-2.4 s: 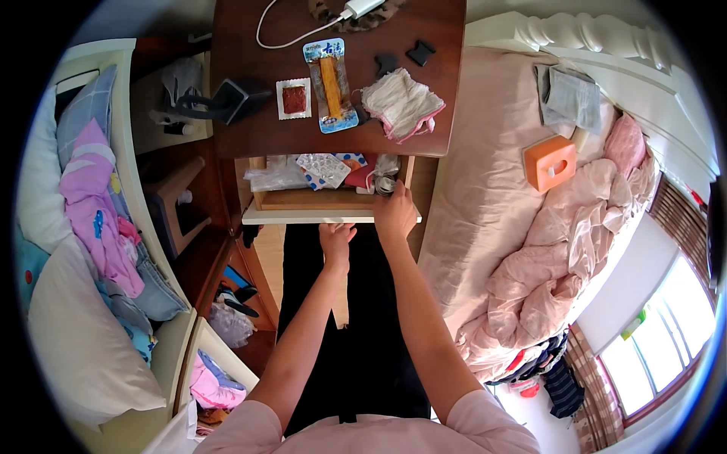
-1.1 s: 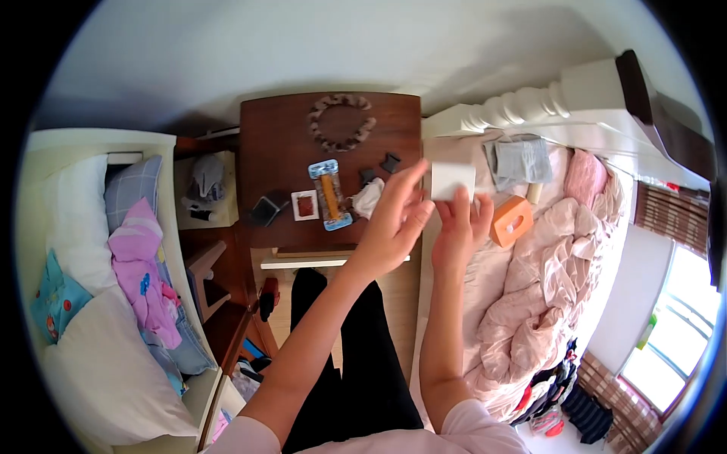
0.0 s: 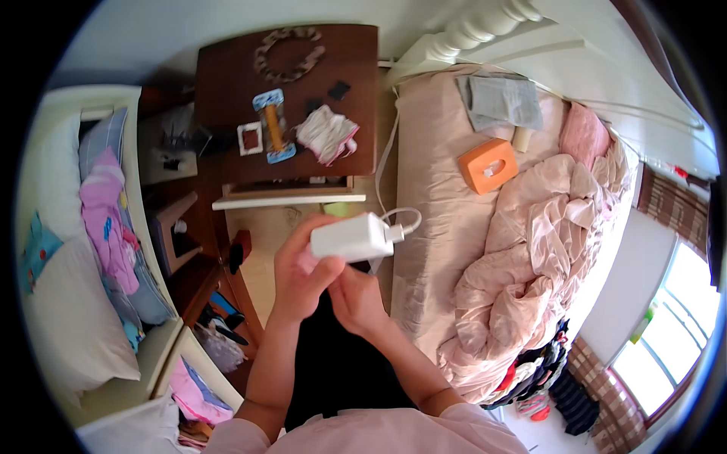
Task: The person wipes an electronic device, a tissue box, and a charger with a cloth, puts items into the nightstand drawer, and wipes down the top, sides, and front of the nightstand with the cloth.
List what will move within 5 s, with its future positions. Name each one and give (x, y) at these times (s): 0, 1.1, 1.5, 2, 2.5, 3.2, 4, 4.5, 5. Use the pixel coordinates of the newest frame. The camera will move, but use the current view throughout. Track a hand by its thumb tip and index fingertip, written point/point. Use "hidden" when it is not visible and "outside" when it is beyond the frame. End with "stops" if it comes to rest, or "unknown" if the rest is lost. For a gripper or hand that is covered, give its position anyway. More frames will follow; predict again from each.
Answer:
white charger with cable: (350, 238) (242, 358) (252, 356) (265, 345) (268, 302) (284, 238) (233, 218) (229, 204) (229, 204)
white-fronted nightstand drawer: (290, 195) (290, 195) (290, 195) (290, 195) (290, 195) (290, 195) (282, 219) (281, 200) (283, 181)
left hand: (338, 261)/(336, 219) (248, 361)/(241, 345) (260, 350)/(256, 337) (279, 338)/(278, 321) (288, 292)/(283, 279) (268, 217)/(261, 194) (281, 250)/(258, 234) (278, 227)/(258, 210) (276, 200)/(257, 182)
right hand: (326, 273)/(326, 267) (250, 332)/(254, 333) (261, 332)/(263, 332) (274, 313)/(279, 313) (291, 292)/(297, 286) (298, 233)/(308, 206) (249, 226)/(252, 192) (316, 223)/(318, 197) (329, 215)/(335, 190)

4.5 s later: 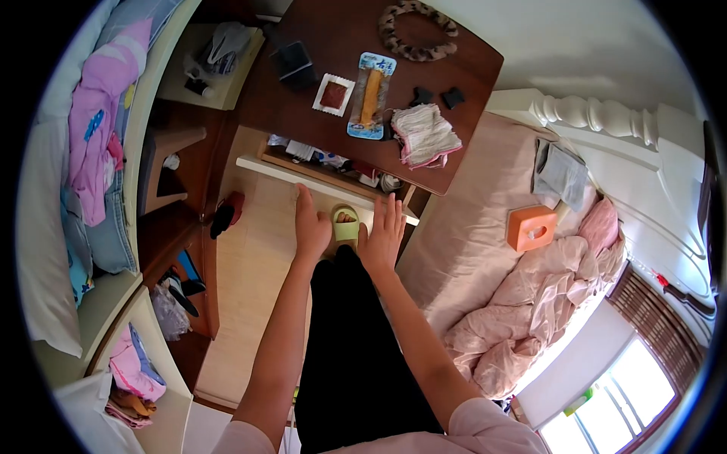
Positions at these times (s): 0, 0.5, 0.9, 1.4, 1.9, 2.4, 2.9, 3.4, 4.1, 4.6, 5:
white-fronted nightstand drawer: (329, 182) (340, 161) (336, 170) (332, 178) (319, 210) stops
black electronic device with stand: (293, 64) (293, 64) (293, 64) (290, 67) (277, 175) (353, 194) (373, 197) stops
small black clip: (452, 98) (452, 98) (452, 98) (452, 98) (452, 98) (452, 98) (452, 98) (450, 112) (447, 139) hidden hidden
small black clip: (420, 96) (420, 96) (420, 96) (420, 96) (420, 96) (420, 96) (420, 96) (429, 108) (444, 129) hidden hidden
small dark gadget: (387, 131) (387, 131) (387, 131) (387, 131) (387, 131) (387, 131) (387, 131) (388, 131) (380, 158) (334, 204) hidden
left hand: (317, 212)/(298, 182) (328, 180)/(311, 149) (328, 179)/(329, 162) (323, 84)/(276, 49) (289, 180)/(270, 166) (358, 195)/(353, 193) (346, 217)/(345, 211) (387, 148)/(389, 131) (387, 157)/(382, 139) (333, 203)/(334, 191) (337, 97)/(319, 75)
right hand: (365, 224)/(381, 198) (384, 222)/(402, 198) (359, 196)/(367, 174) (326, 203)/(330, 183) (314, 242)/(320, 229) (354, 219)/(375, 198) (363, 204)/(387, 205) (429, 96)/(460, 87) (433, 124)/(446, 115) (352, 212)/(360, 201) (364, 100)/(396, 95)

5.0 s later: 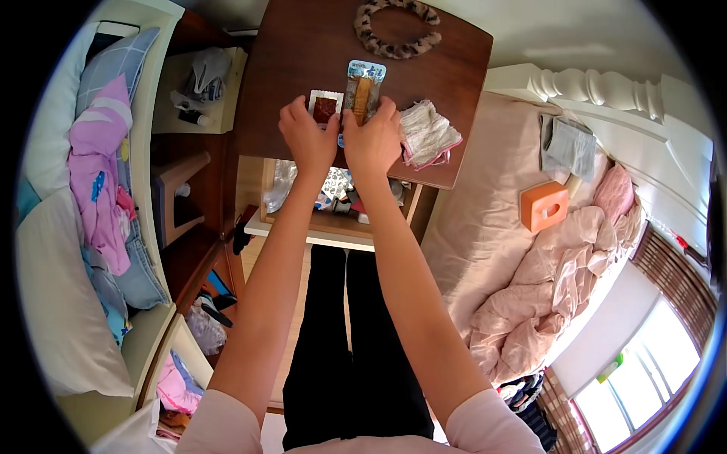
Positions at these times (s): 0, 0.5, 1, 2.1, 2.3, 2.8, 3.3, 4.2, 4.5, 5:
white-fronted nightstand drawer: (328, 222) (328, 222) (328, 222) (328, 222) (328, 222) (333, 222) (344, 175) hidden hidden hidden
long blue snack packet: (361, 99) (342, 102) (331, 203) (320, 179) (320, 179) (320, 179) hidden hidden hidden hidden
small red and white packet: (325, 108) (322, 112) (298, 197) (295, 180) (295, 176) hidden hidden hidden hidden hidden
leopard-print furry headband: (398, 28) (398, 28) (398, 28) (319, 135) (304, 225) (324, 184) hidden hidden hidden hidden
white cloth with pink trim: (428, 134) (428, 134) (428, 134) (428, 134) (428, 134) (428, 134) (428, 134) (422, 162) (247, 135) (456, 145)
left hand: (327, 113)/(304, 95) (329, 118)/(306, 99) (296, 199)/(288, 185) (266, 194)/(277, 183) (255, 225)/(263, 218) (294, 229)/(281, 222) (301, 176)/(276, 168) (260, 193)/(256, 184) (244, 209)/(243, 202) (239, 193)/(239, 183)
right hand: (353, 114)/(385, 102) (341, 125)/(355, 113) (327, 216)/(335, 196) (328, 193)/(322, 178) (323, 263)/(317, 252) (356, 256)/(360, 257) (391, 194)/(392, 195) (398, 158)/(428, 142) (234, 154)/(227, 121) (441, 145)/(464, 134)

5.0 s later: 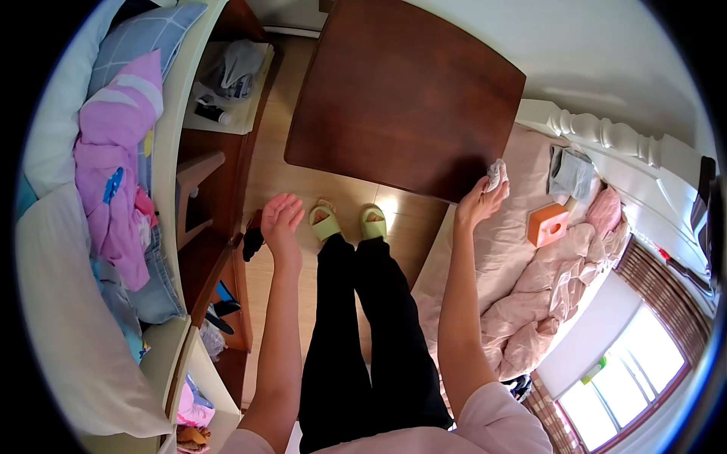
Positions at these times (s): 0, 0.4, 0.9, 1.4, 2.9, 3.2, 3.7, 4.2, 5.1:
white cloth with pink trim: (494, 176) (302, 104) (493, 177) (490, 166) (403, 161) (405, 161) (400, 163) (398, 162) (378, 156)
left hand: (288, 205)/(285, 194) (288, 195)/(281, 185) (325, 126)/(281, 124) (329, 126)/(281, 121) (371, 155)/(360, 146) (391, 159)/(376, 156) (378, 157)/(369, 155) (355, 160)/(337, 158) (358, 182)/(357, 178)
right hand: (484, 176)/(503, 167) (286, 143)/(277, 113) (476, 194)/(488, 169) (479, 172)/(495, 165) (448, 165)/(456, 152) (440, 156)/(450, 154) (439, 154)/(449, 153) (435, 160)/(450, 158) (376, 168)/(389, 158)

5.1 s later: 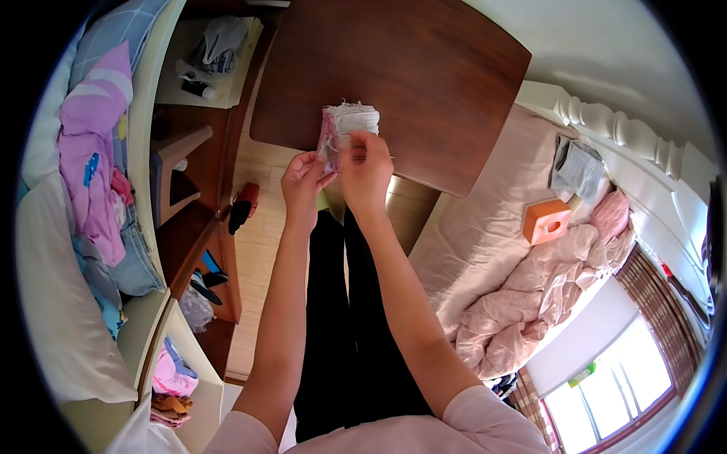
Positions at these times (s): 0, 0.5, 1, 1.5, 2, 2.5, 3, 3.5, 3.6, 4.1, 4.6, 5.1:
white cloth with pink trim: (346, 132) (461, 158) (380, 70) (448, 94) (426, 39) (470, 27) outside (481, 7) (537, 54) outside (282, 18) (266, 146)
left hand: (322, 160)/(322, 155) (241, 138)/(240, 134) (246, 95)/(254, 105) (247, 98)/(254, 109) (249, 98)/(258, 109) (251, 97)/(253, 106) (258, 67)/(256, 75) (261, 67)/(259, 81) (262, 69)/(264, 85) (260, 67)/(266, 85) (254, 70)/(248, 70) (212, 180)/(214, 167)
right hand: (337, 146)/(353, 135) (463, 172)/(475, 162) (358, 84)/(375, 64) (462, 102)/(460, 94) (409, 40)/(420, 27) (486, 35)/(497, 26) outside (490, 13)/(498, 7) (539, 61)/(548, 58) outside (277, 42)/(262, 32) (272, 156)/(256, 145)

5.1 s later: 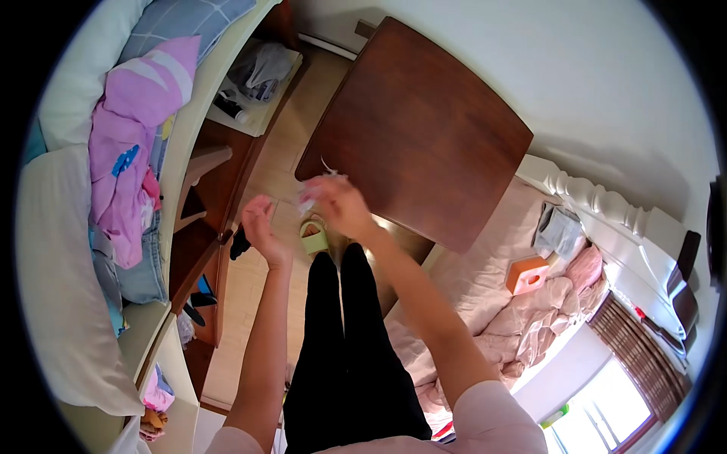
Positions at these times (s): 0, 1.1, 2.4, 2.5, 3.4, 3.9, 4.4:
white cloth with pink trim: (318, 191) (488, 125) (429, 116) (471, 109) (483, 234) (434, 231) (482, 237)
left hand: (257, 209)/(258, 197) (301, 193)/(301, 187) (368, 194)/(383, 137) (367, 190)/(383, 135) (365, 189)/(383, 136) (342, 167)/(356, 146) (308, 163)/(304, 158)
right hand: (321, 201)/(309, 188) (491, 133)/(491, 129) (433, 129)/(426, 118) (473, 123)/(468, 110) (481, 250)/(487, 236) (426, 248)/(440, 235) (482, 239)/(480, 236)

